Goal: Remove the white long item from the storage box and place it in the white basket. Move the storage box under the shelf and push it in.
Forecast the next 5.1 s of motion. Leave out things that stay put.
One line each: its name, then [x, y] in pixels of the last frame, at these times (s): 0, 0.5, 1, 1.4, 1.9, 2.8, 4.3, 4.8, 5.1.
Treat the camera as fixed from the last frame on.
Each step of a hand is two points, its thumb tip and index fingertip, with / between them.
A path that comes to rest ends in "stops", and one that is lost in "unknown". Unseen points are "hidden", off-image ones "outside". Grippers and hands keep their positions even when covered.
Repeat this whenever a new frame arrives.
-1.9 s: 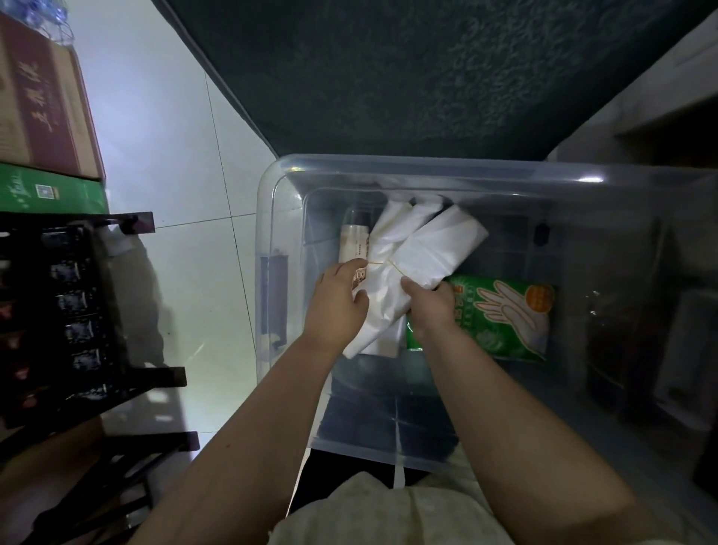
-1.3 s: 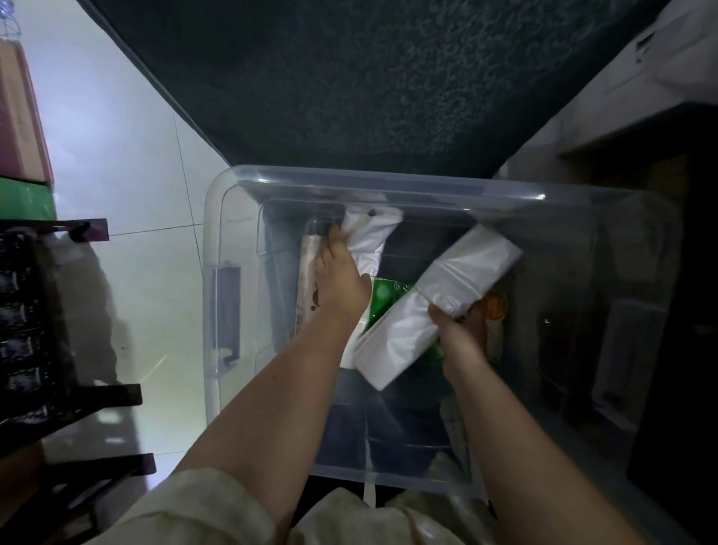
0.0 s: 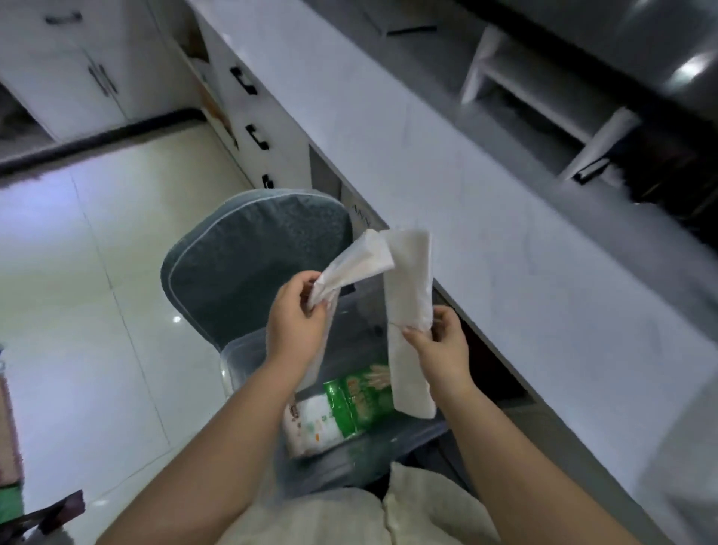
flat bundle of white plastic bags: [409, 320] [679, 386] outside outside outside hidden hidden hidden hidden
crumpled bundle of white plastic bags: [328, 299] [534, 329] outside outside outside outside outside stops
left hand: [325, 301]/[326, 278] [536, 290]/[542, 261] outside outside outside outside [356, 386]/[364, 357] [327, 375]/[345, 346] [305, 357]/[333, 330]
right hand: [404, 327]/[421, 315] [674, 383]/outside outside outside outside outside [408, 432]/[413, 400] [347, 421]/[372, 389] [309, 429]/[344, 418]

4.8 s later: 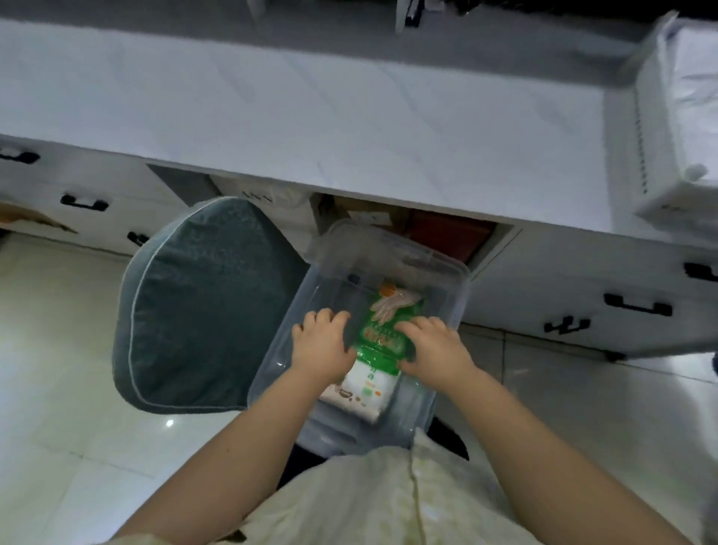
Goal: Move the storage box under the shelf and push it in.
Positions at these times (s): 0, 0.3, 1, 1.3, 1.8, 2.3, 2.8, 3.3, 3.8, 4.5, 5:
clear plastic storage box: [365, 343] [365, 343] [367, 340] [404, 370] outside outside outside outside outside outside outside
left hand: [354, 344]/[346, 310] [323, 347]/[325, 307] [296, 331]/[305, 311] [322, 346]/[341, 317] [570, 470]/[627, 435] outside outside outside outside outside outside
right hand: [399, 361]/[395, 322] [375, 394]/[392, 362] [415, 415]/[428, 395] [454, 460]/[473, 438] outside outside unknown

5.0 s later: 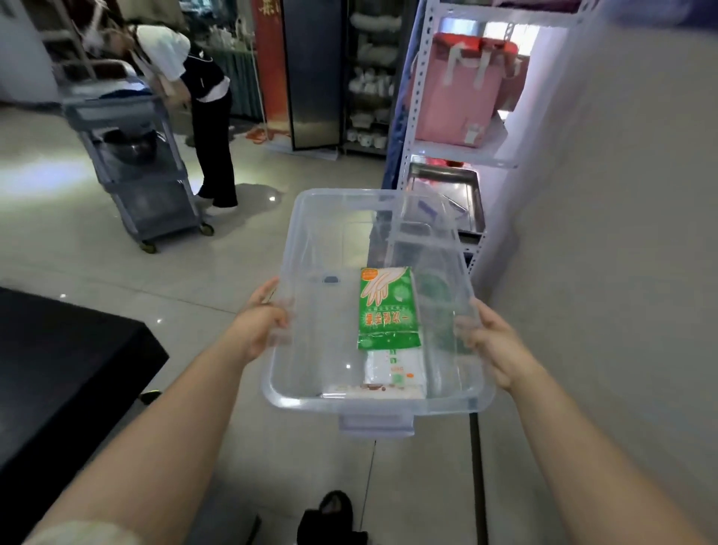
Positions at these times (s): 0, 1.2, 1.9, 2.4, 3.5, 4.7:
clear plastic storage box: [378, 306] [304, 145] [325, 139] [344, 149] [365, 186] [394, 204]
left hand: [282, 328]/[282, 283] [262, 139]/[263, 122] [289, 121]/[296, 115] [318, 123]/[328, 120] [356, 155]/[369, 156] [378, 172]/[381, 172]
right hand: [469, 353]/[454, 305] [339, 144]/[343, 134] [336, 135]/[344, 130] [345, 136]/[356, 136] [341, 172]/[354, 177] [381, 196]/[389, 200]

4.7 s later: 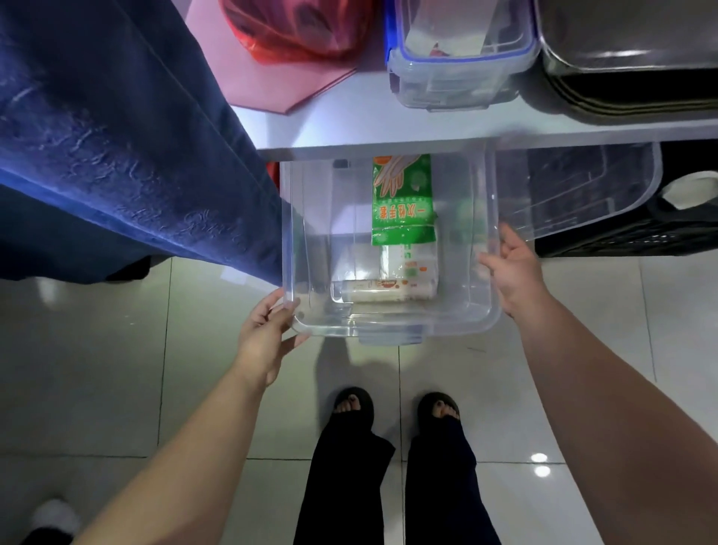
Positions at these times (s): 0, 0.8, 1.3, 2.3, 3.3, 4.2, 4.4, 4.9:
clear plastic storage box: [389, 230] [387, 216] [385, 229] stops
clear plastic box lid: [572, 185] [572, 185] [565, 178] [509, 179] [502, 218] [382, 228] stops
left hand: [293, 305]/[289, 291] [355, 267]/[335, 235] [653, 213]/[603, 156] [578, 210]/[543, 177] [469, 227]/[468, 188] [288, 290]/[281, 251] [301, 283]/[287, 247] [283, 290]/[293, 292]
right hand: [475, 259]/[493, 223] [538, 298]/[547, 287] [602, 283]/[583, 275] [485, 231]/[483, 230] [537, 295]/[556, 282] [479, 290]/[511, 267] [480, 288]/[506, 260] [477, 292]/[477, 293]

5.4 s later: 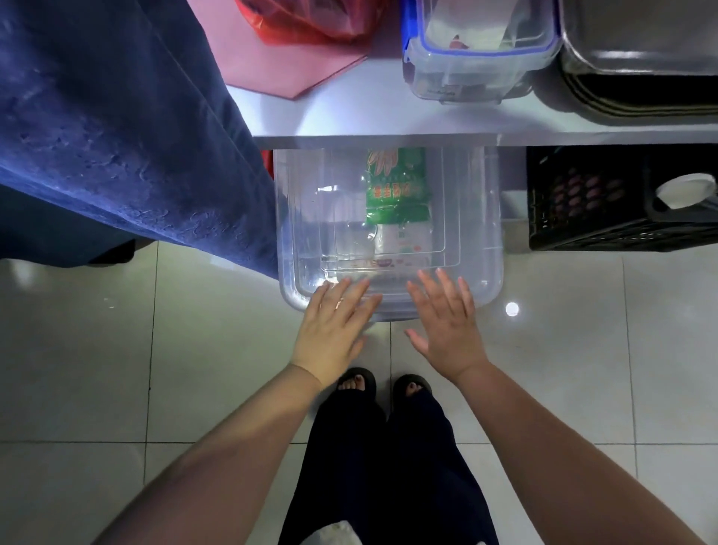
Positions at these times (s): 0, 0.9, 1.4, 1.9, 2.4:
clear plastic storage box: [389, 222] [389, 223] [388, 220] [386, 210] [388, 199]
clear plastic box lid: [389, 216] [389, 215] [388, 215] [386, 206] [388, 193]
left hand: [358, 337]/[375, 294] [355, 331]/[364, 283] [373, 315]/[361, 289] [364, 306]/[357, 282] [350, 274]/[353, 252]
right hand: [410, 328]/[414, 281] [420, 348]/[412, 306] [425, 328]/[427, 300] [396, 300]/[400, 268] [427, 273]/[416, 246]

